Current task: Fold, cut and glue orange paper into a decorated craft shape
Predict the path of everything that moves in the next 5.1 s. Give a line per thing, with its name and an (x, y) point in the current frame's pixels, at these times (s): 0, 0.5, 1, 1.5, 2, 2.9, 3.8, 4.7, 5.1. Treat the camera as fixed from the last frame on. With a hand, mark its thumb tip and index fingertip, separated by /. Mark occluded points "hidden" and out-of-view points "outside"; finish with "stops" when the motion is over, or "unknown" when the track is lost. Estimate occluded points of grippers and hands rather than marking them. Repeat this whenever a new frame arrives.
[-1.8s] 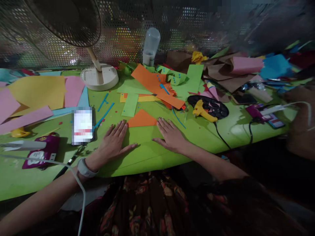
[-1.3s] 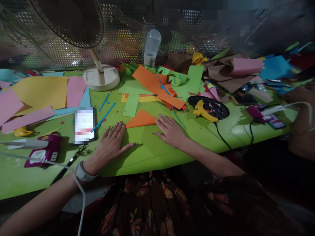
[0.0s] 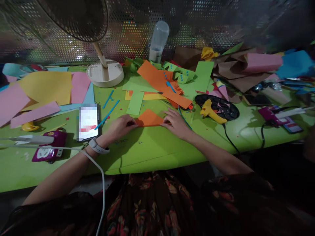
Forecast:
left hand: (139, 125)/(135, 126) (124, 125)/(121, 128) (140, 133)/(149, 130) (140, 131)/(149, 128) (139, 130)/(144, 129) (142, 130)/(144, 130) (136, 127)/(131, 130) (155, 146)/(149, 123) (155, 144)/(150, 123)
right hand: (161, 124)/(163, 124) (162, 124)/(164, 124) (160, 125)/(162, 125) (160, 126)/(163, 126) (164, 122)/(170, 124) (152, 128)/(152, 127) (152, 124)/(155, 125) stops

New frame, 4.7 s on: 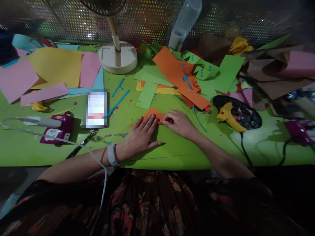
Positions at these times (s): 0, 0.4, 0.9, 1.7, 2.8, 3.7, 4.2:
left hand: (162, 144)/(159, 119) (162, 142)/(160, 119) (162, 142)/(159, 120) (162, 142)/(158, 120) (162, 143)/(159, 119) (162, 143)/(157, 121) (148, 148)/(142, 121)
right hand: (162, 121)/(164, 122) (164, 122)/(166, 122) (165, 117)/(162, 115) (159, 127)/(154, 115) (165, 120)/(170, 122) (156, 140)/(158, 121) (167, 140)/(170, 120)

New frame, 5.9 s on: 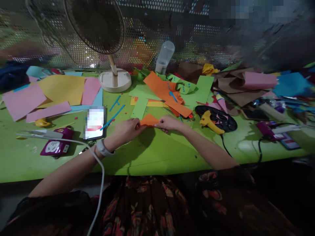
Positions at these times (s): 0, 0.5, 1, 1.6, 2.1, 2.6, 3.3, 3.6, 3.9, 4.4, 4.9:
folded orange paper triangle: (150, 121) (150, 119) (151, 120) (148, 120) (147, 121) (149, 113) (144, 123) (147, 128) (148, 123) (148, 122) (146, 121)
left hand: (146, 126)/(139, 127) (153, 126)/(142, 134) (151, 128)/(139, 133) (147, 127)/(135, 135) (130, 127)/(119, 133) (141, 118)/(136, 128) (144, 121)/(143, 120) (147, 125)/(146, 122) (146, 125)/(143, 121) (146, 125)/(145, 122) (145, 122)/(143, 123)
right hand: (153, 126)/(162, 130) (152, 127)/(161, 129) (154, 87)/(159, 80) (149, 127)/(157, 126) (153, 126)/(158, 126) (151, 120)/(156, 122) (153, 115)/(156, 119) (149, 119)/(153, 123) (152, 116)/(155, 120) (153, 116)/(155, 120) (157, 121)/(151, 111)

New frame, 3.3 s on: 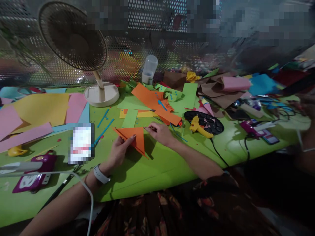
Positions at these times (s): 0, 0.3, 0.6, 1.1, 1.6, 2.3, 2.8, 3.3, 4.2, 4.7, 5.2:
folded orange paper triangle: (135, 138) (138, 143) (139, 137) (139, 137) (137, 136) (136, 136) (140, 138) (137, 133) (135, 135) stops
left hand: (135, 136)/(134, 134) (138, 141)/(138, 136) (138, 140)/(135, 136) (137, 140)/(136, 137) (136, 138)/(134, 139) (133, 136)/(132, 140) (137, 140)/(135, 145) (138, 143)/(139, 142) (139, 142)/(139, 145) (137, 141)/(139, 143) (138, 141)/(138, 146)
right hand: (144, 128)/(148, 132) (139, 134)/(144, 137) (143, 130)/(147, 133) (143, 130)/(146, 133) (148, 135)/(141, 125) (144, 147)/(134, 138) (143, 151)/(135, 151) (140, 143)/(138, 142) (143, 134)/(145, 125) (139, 138)/(142, 137) (138, 138)/(142, 137)

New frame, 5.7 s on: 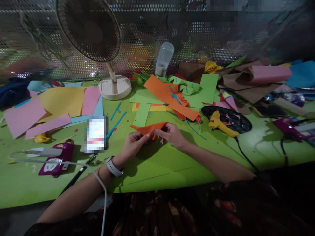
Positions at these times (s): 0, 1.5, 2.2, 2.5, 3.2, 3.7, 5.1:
left hand: (151, 135)/(150, 141) (149, 133)/(148, 138) (149, 132)/(147, 139) (149, 134)/(149, 138) (151, 138)/(152, 137) (151, 138)/(151, 136) (143, 127)/(145, 128)
right hand: (153, 131)/(155, 131) (152, 133)/(153, 131) (158, 122)/(159, 126) (153, 131)/(157, 133) (155, 128)/(159, 132) (150, 135)/(154, 134) (156, 134)/(153, 133)

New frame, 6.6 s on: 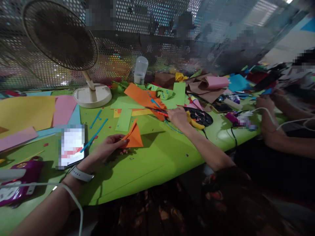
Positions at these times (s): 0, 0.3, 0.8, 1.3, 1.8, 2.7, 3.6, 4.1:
black-handled scissors: (166, 113) (160, 113) (165, 111) (168, 115) (176, 112) (145, 121) (146, 123) (144, 127)
orange rectangular paper strip: (157, 107) (152, 107) (142, 108) stops
thin blue paper strip: (156, 104) (156, 104) (156, 104) (159, 107) (169, 116) (166, 117) stops
left hand: (131, 140)/(129, 141) (130, 140)/(129, 139) (131, 140)/(129, 139) (130, 140)/(128, 137) (129, 140)/(128, 138) (127, 138)/(127, 137) (125, 136)/(128, 131) (131, 139)/(131, 144)
right hand: (169, 112)/(169, 114) (156, 112)/(155, 107) (162, 116)/(162, 111) (168, 119)/(171, 112) (179, 117)/(179, 110) (143, 129)/(142, 119) (140, 132)/(145, 123) (138, 134)/(143, 125)

